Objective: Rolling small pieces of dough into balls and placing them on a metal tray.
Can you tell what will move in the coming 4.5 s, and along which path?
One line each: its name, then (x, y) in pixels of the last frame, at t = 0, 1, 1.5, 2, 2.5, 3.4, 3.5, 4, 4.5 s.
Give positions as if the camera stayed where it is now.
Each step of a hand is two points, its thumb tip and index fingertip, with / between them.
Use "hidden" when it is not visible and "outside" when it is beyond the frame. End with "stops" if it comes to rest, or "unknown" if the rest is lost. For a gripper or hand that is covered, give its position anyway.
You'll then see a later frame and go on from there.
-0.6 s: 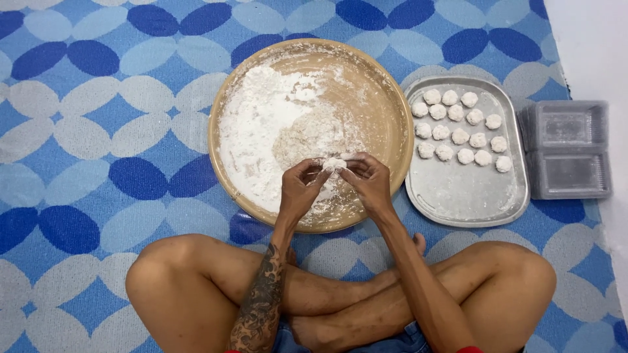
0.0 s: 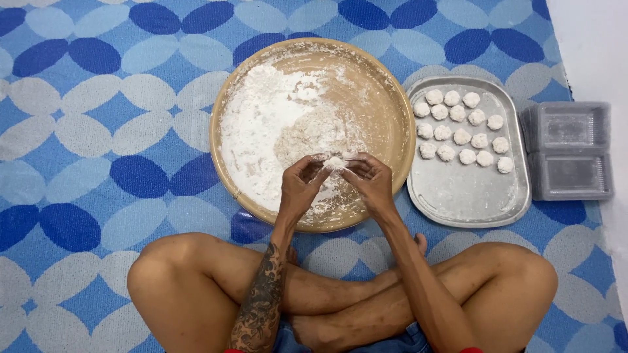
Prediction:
small floured dough ball: (335, 164) (336, 165) (335, 164) (334, 163) (336, 164) (336, 163) (336, 161) (407, 121) (493, 103)
left hand: (334, 169)/(328, 160) (334, 172)/(328, 161) (333, 171)/(328, 156) (331, 166)/(329, 160) (332, 168)/(332, 161) (334, 169)/(330, 161) (333, 167)/(329, 159) (406, 127)/(397, 120) (479, 105)/(487, 97)
right hand: (339, 172)/(349, 157) (342, 170)/(348, 162) (340, 172)/(346, 163) (339, 171)/(345, 162) (337, 175)/(344, 162) (341, 169)/(345, 162) (340, 167)/(343, 160) (415, 125)/(415, 120) (498, 107)/(503, 104)

